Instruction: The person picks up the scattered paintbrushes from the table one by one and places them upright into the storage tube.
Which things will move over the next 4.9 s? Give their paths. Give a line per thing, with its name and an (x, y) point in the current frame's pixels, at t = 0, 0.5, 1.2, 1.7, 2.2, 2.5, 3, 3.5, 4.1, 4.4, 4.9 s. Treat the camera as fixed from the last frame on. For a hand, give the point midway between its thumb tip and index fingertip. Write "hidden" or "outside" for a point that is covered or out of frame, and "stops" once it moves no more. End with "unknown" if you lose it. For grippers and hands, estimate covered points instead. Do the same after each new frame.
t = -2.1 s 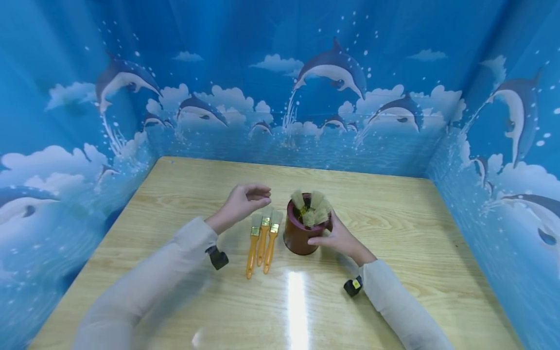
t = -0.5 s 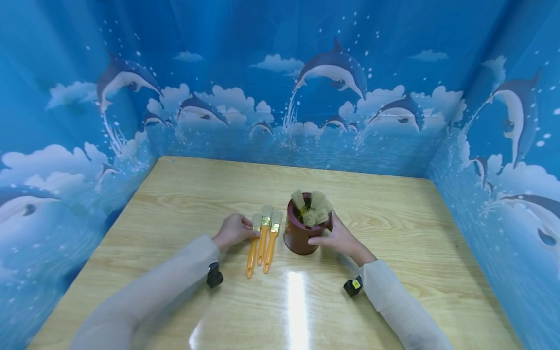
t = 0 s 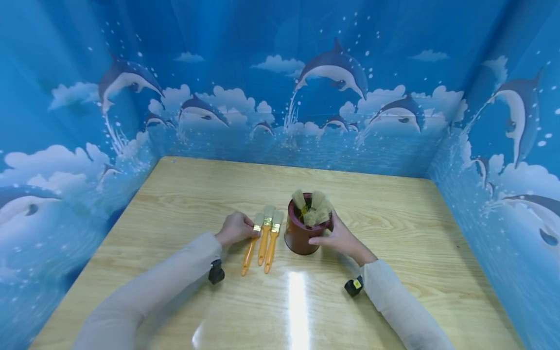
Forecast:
orange-handled paintbrush: (251, 245) (248, 245) (243, 219) (257, 193) (276, 179) (287, 185) (295, 197) (303, 203) hidden hidden hidden
left hand: (256, 232) (253, 233) (246, 205) (256, 183) (271, 172) (281, 177) (292, 192) (297, 192) (267, 192) (262, 200) (263, 215)

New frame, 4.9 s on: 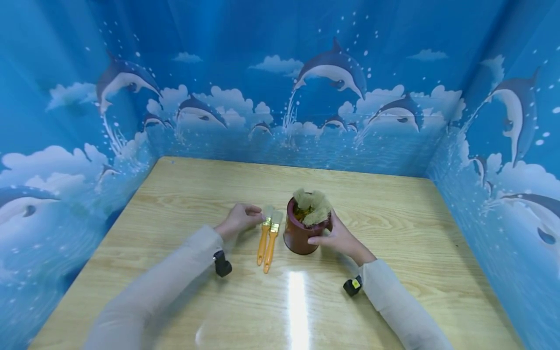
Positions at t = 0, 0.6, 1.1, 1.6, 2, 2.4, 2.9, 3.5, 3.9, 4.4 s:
orange-handled paintbrush: (264, 236) (264, 235) (260, 232) (248, 225) (252, 208) (260, 184) (283, 182) (293, 197) (296, 206) hidden
left hand: (262, 215) (267, 221) (263, 223) (250, 212) (253, 194) (258, 171) (278, 170) (292, 191) (297, 204) (288, 198)

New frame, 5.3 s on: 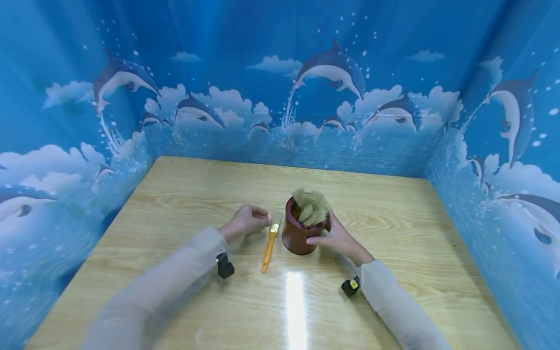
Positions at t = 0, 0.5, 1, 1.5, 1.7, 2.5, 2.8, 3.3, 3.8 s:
orange-handled paintbrush: (270, 242) (270, 242) (267, 238) (265, 238) (259, 237) (252, 205) (258, 189) (278, 176) (293, 193)
left hand: (268, 219) (274, 229) (272, 231) (268, 230) (262, 226) (253, 193) (257, 176) (273, 168) (289, 190)

